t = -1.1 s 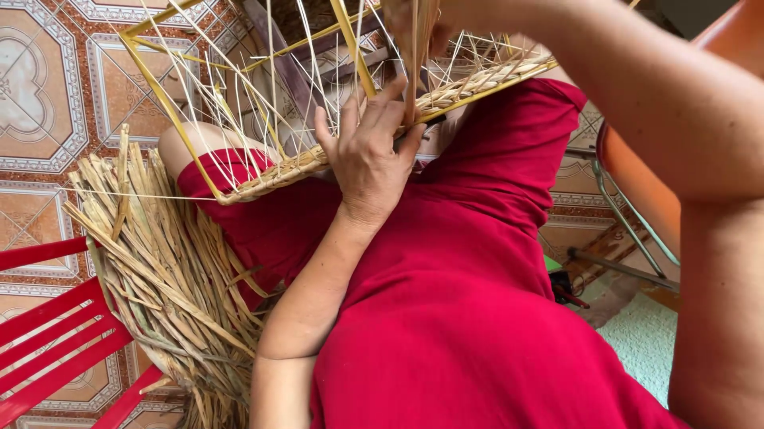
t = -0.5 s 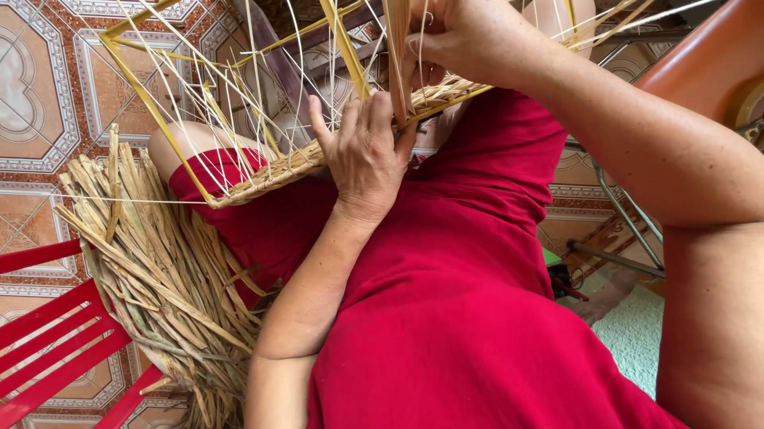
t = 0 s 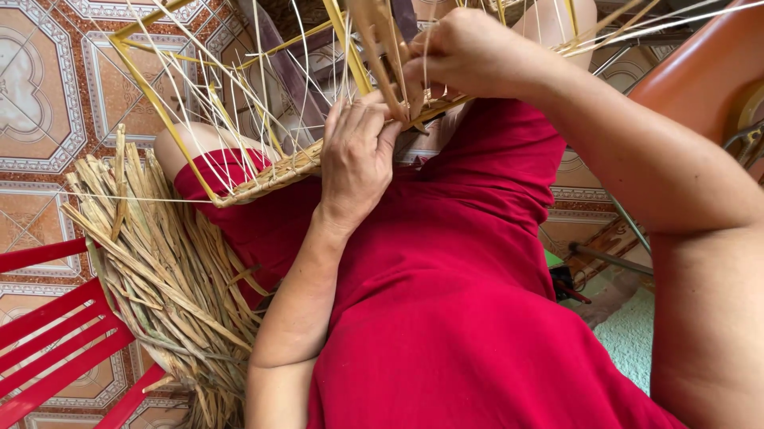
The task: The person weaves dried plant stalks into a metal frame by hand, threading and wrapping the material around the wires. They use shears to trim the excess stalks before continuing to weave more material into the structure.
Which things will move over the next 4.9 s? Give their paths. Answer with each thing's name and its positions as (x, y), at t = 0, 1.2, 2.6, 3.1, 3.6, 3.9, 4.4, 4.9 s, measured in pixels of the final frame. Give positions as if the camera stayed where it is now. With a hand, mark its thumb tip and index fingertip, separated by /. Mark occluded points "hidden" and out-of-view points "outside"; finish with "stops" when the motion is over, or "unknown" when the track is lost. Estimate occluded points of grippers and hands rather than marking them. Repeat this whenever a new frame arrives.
yellow metal basket frame with strings: (343, 74) (340, 69) (337, 49) (345, 47) (337, 59) stops
long dried plant stalk: (384, 54) (447, 168) (382, 17) (418, 31) (435, 38) (411, 30) (394, 36) (399, 42)
left hand: (405, 127)/(397, 112) (396, 115)/(380, 95) (403, 114)/(398, 108) (425, 124)/(403, 102) (413, 106)/(402, 108) (411, 111)/(396, 99) stops
right hand: (407, 75)/(400, 66) (508, 232)/(509, 231) (614, 85)/(574, 75) unknown

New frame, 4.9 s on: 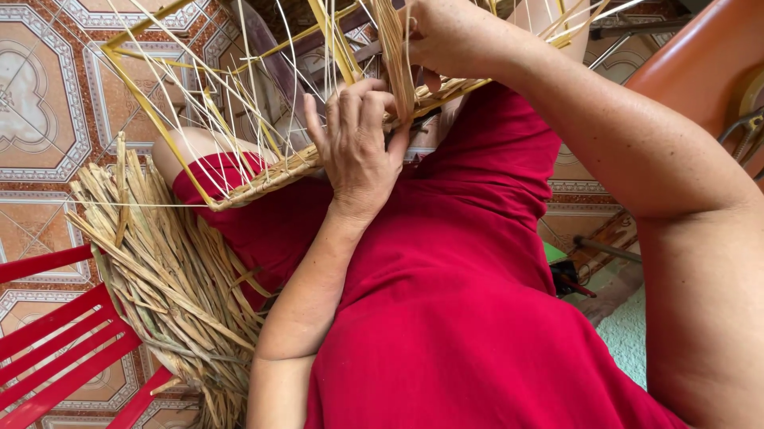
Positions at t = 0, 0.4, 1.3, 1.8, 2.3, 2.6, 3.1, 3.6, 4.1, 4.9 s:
long dried plant stalk: (395, 54) (392, 55) (447, 172) (578, 175) (613, 173) (634, 165) (634, 155) (597, 156) (600, 153) (628, 121)
short thin stalk scrap: hidden hidden hidden (490, 155) (526, 218) (537, 218) (370, 281) (324, 190) hidden hidden
left hand: (410, 121)/(391, 106) (412, 117)/(397, 119) (408, 109)/(391, 119) (408, 111)/(392, 115) (482, 191)/(485, 158) (543, 208)/(563, 191) (467, 231)/(474, 211) (365, 210)/(355, 179) (439, 249)/(477, 247) (225, 267)/(169, 229)
right hand: (396, 53)/(390, 60) (444, 62)/(439, 45) (466, 178)/(451, 154) (585, 178)/(565, 186) (602, 184)/(577, 172) (603, 176)/(576, 166) (604, 170)/(577, 164) (623, 167)/(592, 167) (635, 161)/(603, 160) (739, 138)/(706, 110)

